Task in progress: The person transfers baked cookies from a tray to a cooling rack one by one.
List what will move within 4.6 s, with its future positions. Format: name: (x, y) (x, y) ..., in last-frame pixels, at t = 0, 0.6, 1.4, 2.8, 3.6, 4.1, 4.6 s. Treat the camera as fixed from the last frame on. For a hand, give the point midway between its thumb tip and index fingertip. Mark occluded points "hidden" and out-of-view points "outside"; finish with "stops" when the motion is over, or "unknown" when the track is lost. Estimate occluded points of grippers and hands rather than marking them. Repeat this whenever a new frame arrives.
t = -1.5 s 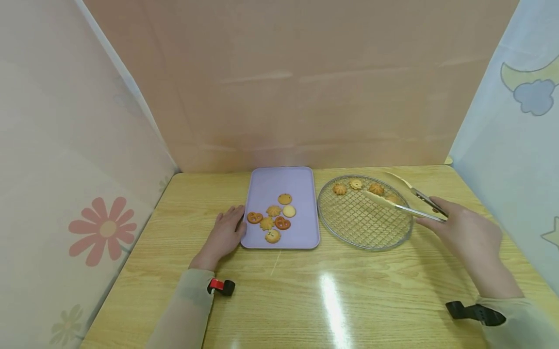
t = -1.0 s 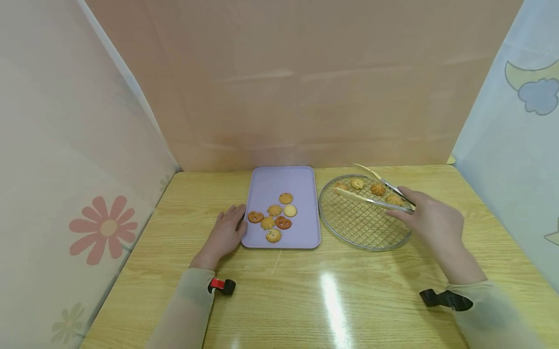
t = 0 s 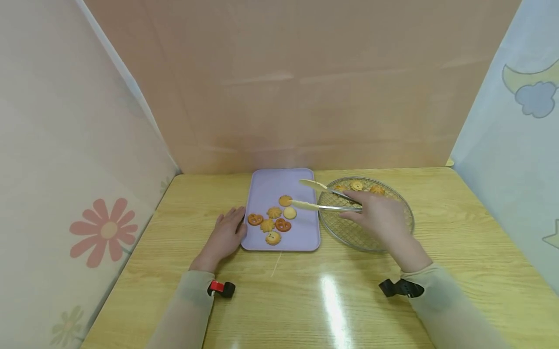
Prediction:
metal tongs with yellow tips: (325, 199) (307, 203) (289, 211) (282, 210) (284, 209) (280, 205) (279, 203)
brown pretzel-shaped cookie: (255, 219) (255, 219) (255, 219) (258, 210) (259, 207) stops
right hand: (346, 207) (327, 209) (307, 216) (298, 214) (299, 210) (298, 208) (297, 204)

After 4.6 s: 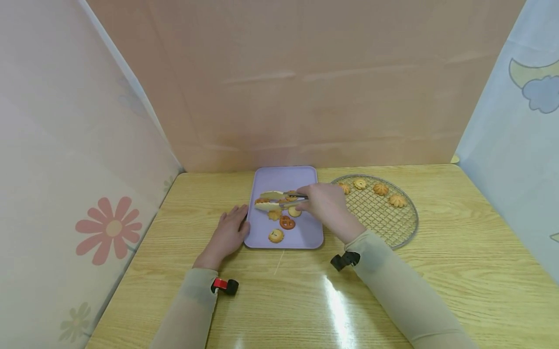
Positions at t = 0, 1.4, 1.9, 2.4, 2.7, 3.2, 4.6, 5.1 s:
metal tongs with yellow tips: (281, 201) (288, 194) (297, 192) (310, 190) (323, 190) (340, 189) (388, 194) (401, 199)
brown pretzel-shaped cookie: (262, 202) (264, 192) (271, 188) (283, 185) (294, 183) (311, 181) (353, 181) (367, 188)
right hand: (299, 202) (304, 199) (314, 196) (330, 197) (342, 196) (363, 197) (409, 202) (423, 209)

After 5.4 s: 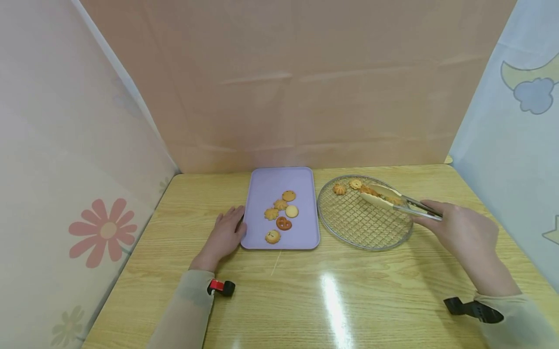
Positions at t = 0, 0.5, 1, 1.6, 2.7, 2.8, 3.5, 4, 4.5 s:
metal tongs with yellow tips: (402, 203) (405, 207) (406, 210) (407, 210) (388, 200) (385, 199) (356, 198) (337, 200) (324, 206)
brown pretzel-shaped cookie: (368, 191) (371, 196) (372, 200) (372, 200) (373, 201) (373, 201) (373, 201) hidden hidden
right hand: (423, 213) (429, 218) (430, 221) (430, 221) (411, 210) (408, 209) (378, 206) (358, 208) (345, 210)

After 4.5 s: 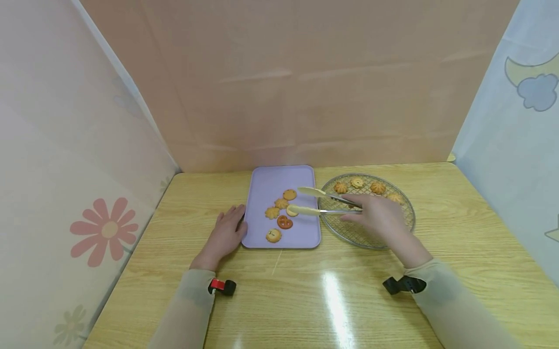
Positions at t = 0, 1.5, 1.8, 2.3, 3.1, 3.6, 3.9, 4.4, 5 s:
metal tongs with yellow tips: (325, 205) (322, 210) (322, 210) (321, 210) (324, 206) (337, 196) (346, 194) (366, 191) (382, 194)
pale round cookie: (293, 210) (293, 210) (292, 210) (293, 210) (295, 204) (304, 192) (311, 188) (329, 183) (347, 184)
right hand: (346, 209) (342, 215) (342, 215) (342, 215) (345, 212) (358, 204) (368, 201) (384, 197) (404, 201)

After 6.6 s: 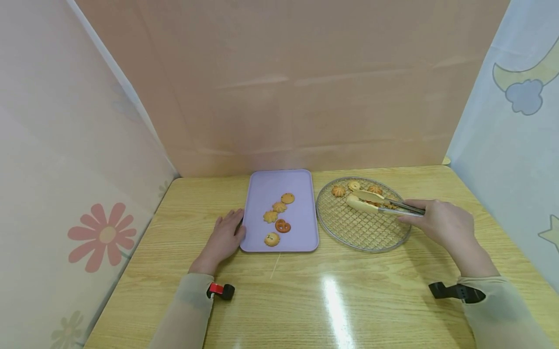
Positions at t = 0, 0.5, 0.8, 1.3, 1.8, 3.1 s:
metal tongs with yellow tips: (385, 206) (385, 206) (386, 206) (385, 202) (376, 196) (326, 192)
right hand: (408, 213) (409, 213) (409, 213) (408, 210) (397, 202) (345, 197)

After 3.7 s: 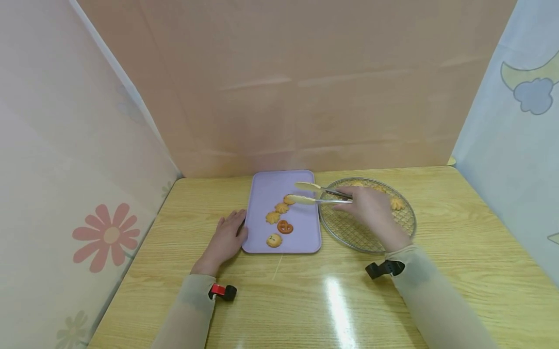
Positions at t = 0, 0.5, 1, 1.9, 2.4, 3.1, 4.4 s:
golden scalloped cookie: (289, 200) (289, 200) (289, 200) (291, 199) (292, 195) (293, 194) (294, 188)

